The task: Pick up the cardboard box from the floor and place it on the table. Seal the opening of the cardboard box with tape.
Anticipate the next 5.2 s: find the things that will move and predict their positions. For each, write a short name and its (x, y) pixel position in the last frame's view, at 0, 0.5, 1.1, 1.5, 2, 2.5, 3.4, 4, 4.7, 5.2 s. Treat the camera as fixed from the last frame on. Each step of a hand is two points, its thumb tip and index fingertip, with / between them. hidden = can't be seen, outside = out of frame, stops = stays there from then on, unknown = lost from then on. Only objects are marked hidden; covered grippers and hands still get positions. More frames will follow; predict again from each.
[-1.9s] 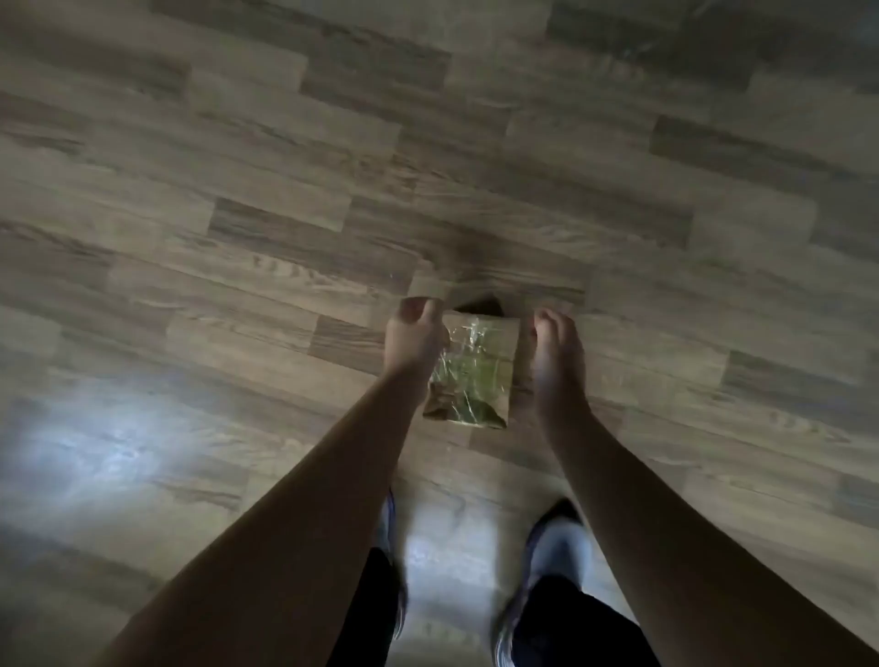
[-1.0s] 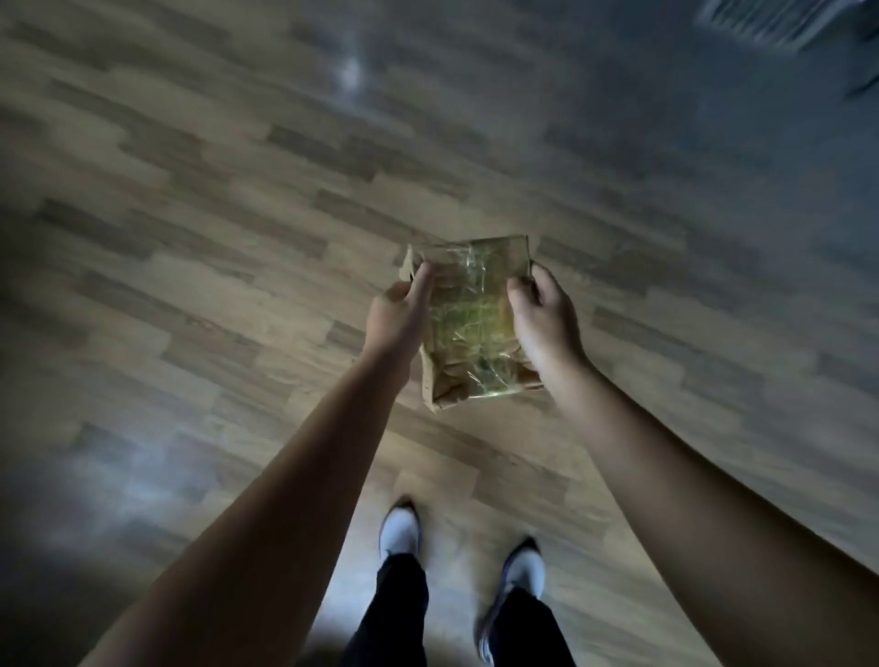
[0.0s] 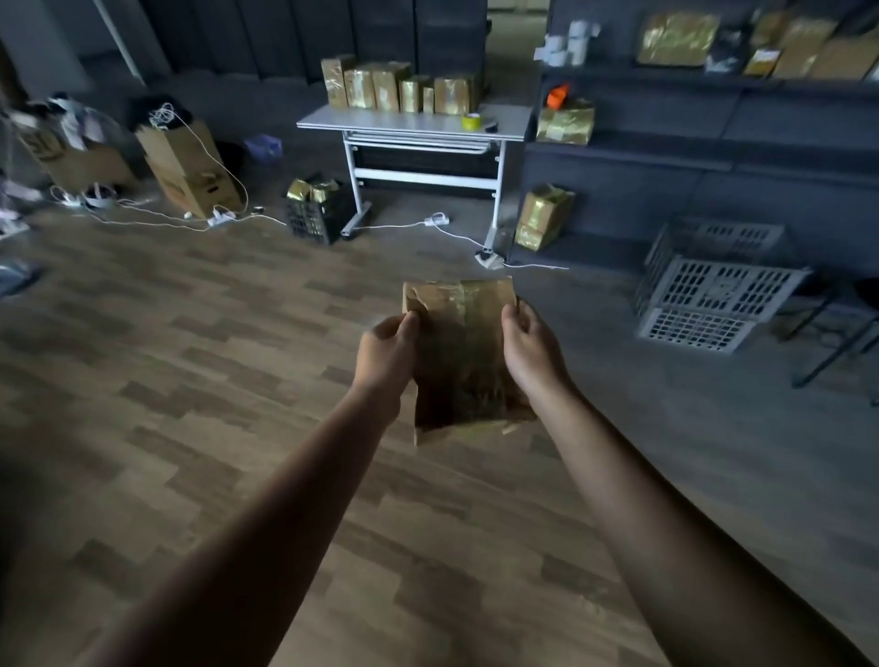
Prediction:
small taped cardboard box with a hole: (464, 358) (435, 204) (421, 111) (414, 77) (402, 69) (412, 79) (412, 104) stops
left hand: (412, 315)/(428, 329) (405, 179)/(410, 188) (401, 92)/(404, 102) (398, 54)/(399, 76) (392, 54)/(390, 61) (403, 65)/(407, 79) (405, 97)/(405, 102) stops
right hand: (507, 306)/(495, 312) (463, 174)/(468, 175) (441, 93)/(442, 99) (431, 66)/(434, 69) (418, 61)/(422, 67) (423, 72)/(427, 74) (427, 103)/(424, 106) (415, 94)/(420, 102) (421, 92)/(418, 98) (422, 97)/(428, 105)

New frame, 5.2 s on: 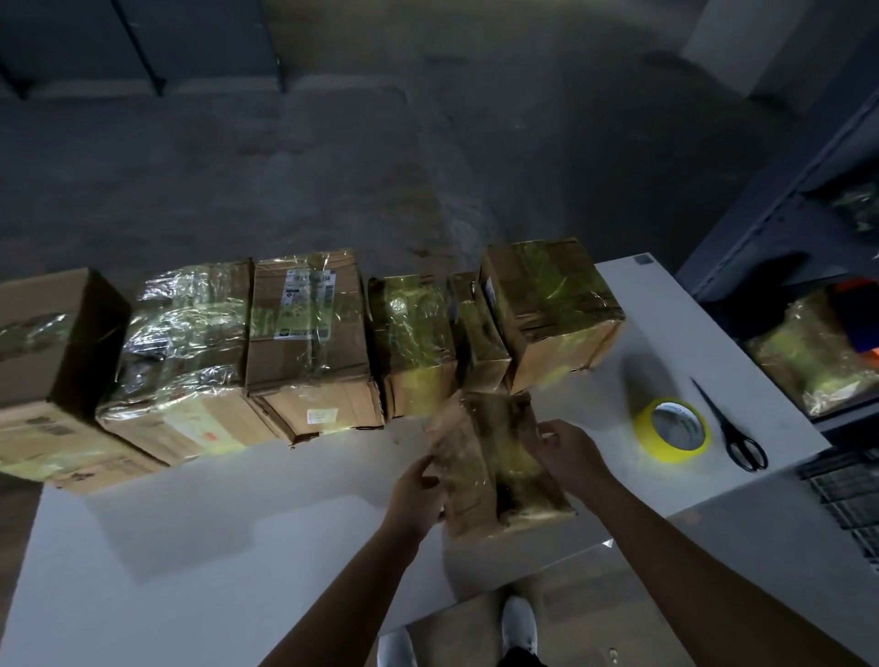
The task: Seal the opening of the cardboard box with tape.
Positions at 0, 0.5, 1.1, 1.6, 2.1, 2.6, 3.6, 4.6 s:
small taped cardboard box with a hole: (492, 462) (518, 455) (518, 454) (538, 456) stops
yellow tape roll: (672, 429) (672, 429) (672, 429) (672, 429) (668, 429) (637, 427) (590, 389) (601, 363)
left hand: (454, 480)/(455, 456) (501, 460)/(495, 458) (479, 456)/(477, 443) (505, 414)/(512, 396) (638, 409)/(643, 408) (622, 410)/(639, 414) (567, 383)/(579, 385) (594, 384)/(585, 375)
right hand: (519, 429)/(531, 430) (533, 428)/(546, 420) (544, 433)/(561, 444) (576, 412)/(586, 434) (692, 404)/(689, 402) (670, 420)/(682, 419) (618, 376)/(618, 360) (629, 374)/(618, 379)

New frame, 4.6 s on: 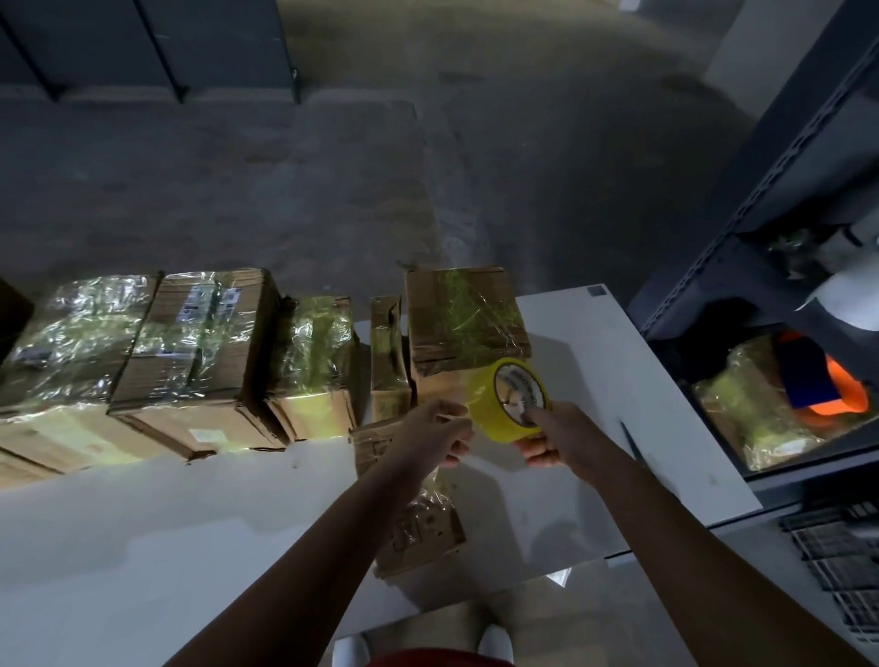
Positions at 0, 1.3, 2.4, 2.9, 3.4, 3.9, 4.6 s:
yellow tape roll: (508, 400) (407, 412) (390, 431) (395, 434) (395, 432) (418, 423) (456, 434)
left hand: (468, 427)/(466, 415) (329, 447)/(328, 448) (357, 457)/(353, 464) (368, 473)/(361, 472) (373, 442)/(364, 459) (368, 445)/(364, 463) (374, 463)/(370, 440)
right hand: (524, 416)/(514, 420) (432, 415)/(413, 382) (411, 450)/(394, 407) (414, 453)/(400, 411) (416, 450)/(397, 409) (433, 447)/(409, 402) (451, 453)/(433, 406)

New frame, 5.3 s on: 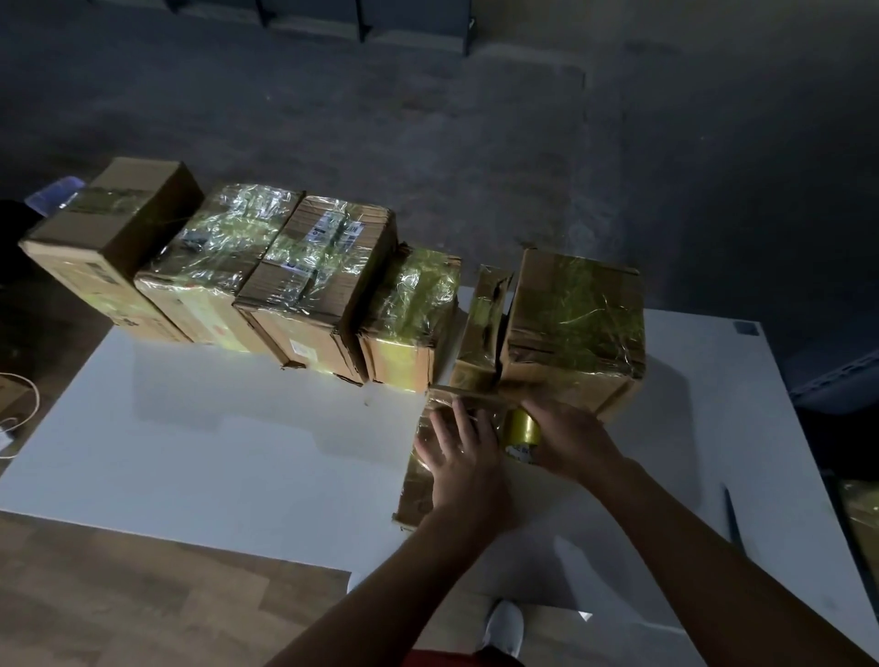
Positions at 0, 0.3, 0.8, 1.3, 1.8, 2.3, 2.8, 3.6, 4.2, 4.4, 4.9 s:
small taped cardboard box with a hole: (446, 463) (430, 458) (428, 469) (440, 465) (449, 468) (448, 466) (449, 466) (445, 466) (408, 451) (429, 454) (399, 450)
yellow tape roll: (523, 432) (483, 400) (436, 405) (483, 412) (490, 414) (531, 444) (536, 445) (520, 450) (490, 419) (454, 389) (411, 388)
left hand: (492, 462)/(477, 404) (445, 441)/(428, 389) (407, 449)/(402, 387) (415, 445)/(407, 392) (442, 437)/(430, 387) (433, 427)/(403, 380) (432, 427)/(402, 380) (464, 482)/(471, 431) (450, 479)/(442, 404) (420, 454)/(416, 387) (386, 426)/(379, 370)
right hand: (516, 445)/(513, 403) (485, 415)/(472, 365) (443, 429)/(428, 374) (488, 429)/(471, 376) (502, 438)/(496, 386) (512, 459)/(519, 412) (517, 460)/(524, 411) (504, 463)/(514, 421) (479, 435)/(489, 385) (446, 409)/(441, 351) (417, 409)/(413, 357)

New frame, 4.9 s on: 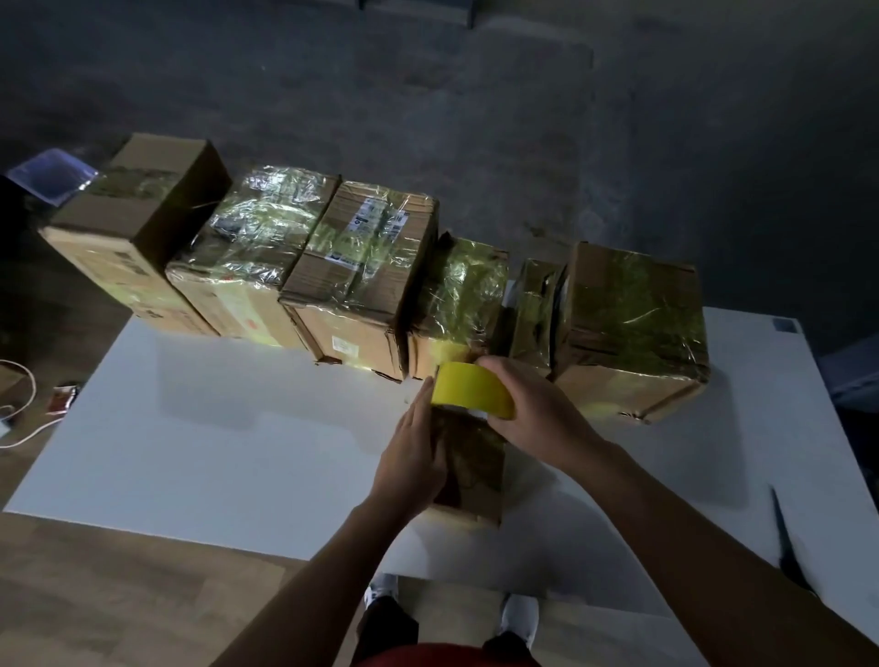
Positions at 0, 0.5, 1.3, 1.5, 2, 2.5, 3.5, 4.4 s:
small taped cardboard box with a hole: (463, 457) (457, 448) (461, 449) (462, 449) (453, 442) (492, 453) (495, 467) (501, 470)
yellow tape roll: (472, 392) (501, 389) (558, 418) (549, 423) (530, 420) (513, 381) (536, 403) (582, 454)
left hand: (443, 430)/(435, 371) (450, 426)/(449, 364) (468, 430)/(466, 376) (472, 442)/(479, 392) (500, 437)/(482, 385) (466, 442)/(458, 374) (504, 435)/(490, 375) (492, 461)/(520, 407)
right hand: (480, 414)/(475, 359) (499, 405)/(491, 353) (542, 430)/(546, 382) (533, 431)/(537, 390) (522, 430)/(521, 383) (513, 399)/(507, 345) (531, 420)/(536, 371) (568, 462)/(574, 419)

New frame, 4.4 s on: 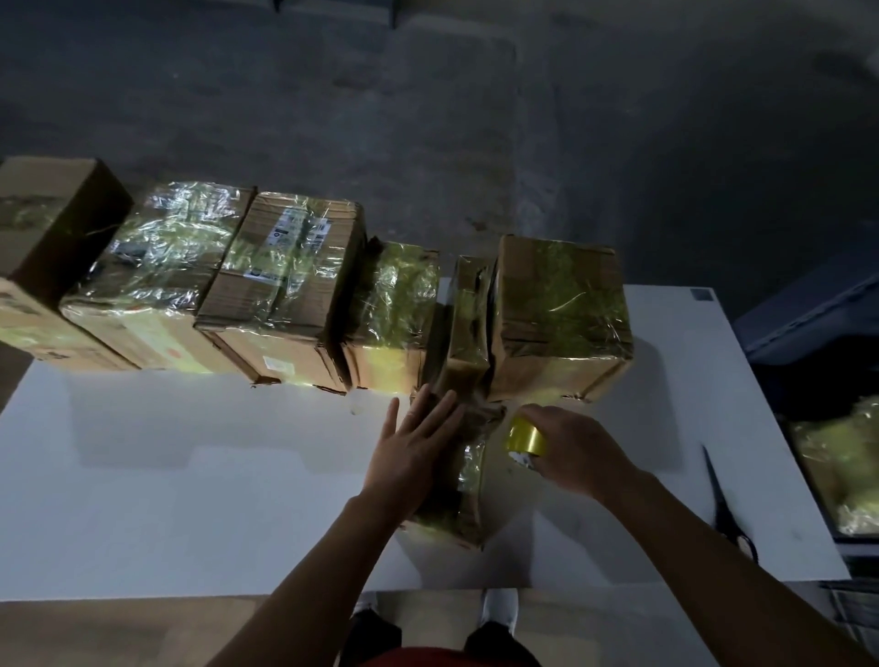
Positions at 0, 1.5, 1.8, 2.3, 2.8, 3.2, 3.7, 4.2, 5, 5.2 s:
small taped cardboard box with a hole: (450, 469) (469, 484) (464, 480) (469, 474) (470, 470) (470, 469) (467, 464) (428, 451) (425, 443) (428, 433)
yellow tape roll: (526, 441) (452, 420) (469, 423) (497, 419) (535, 416) (538, 415) (552, 430) (525, 445) (515, 468) (520, 478)
left hand: (442, 461)/(462, 404) (433, 462)/(429, 416) (432, 456)/(421, 407) (462, 453)/(453, 394) (467, 458)/(449, 399) (476, 482)/(484, 428) (475, 488)/(482, 430) (489, 476)/(482, 404) (453, 479)/(484, 416) (447, 467)/(485, 409)
right hand: (513, 451)/(515, 408) (460, 443)/(441, 383) (467, 447)/(463, 387) (506, 438)/(493, 369) (542, 436)/(521, 379) (537, 433)/(520, 373) (539, 452)/(533, 399) (510, 468)/(508, 423) (496, 488)/(517, 457) (502, 495)/(525, 482)

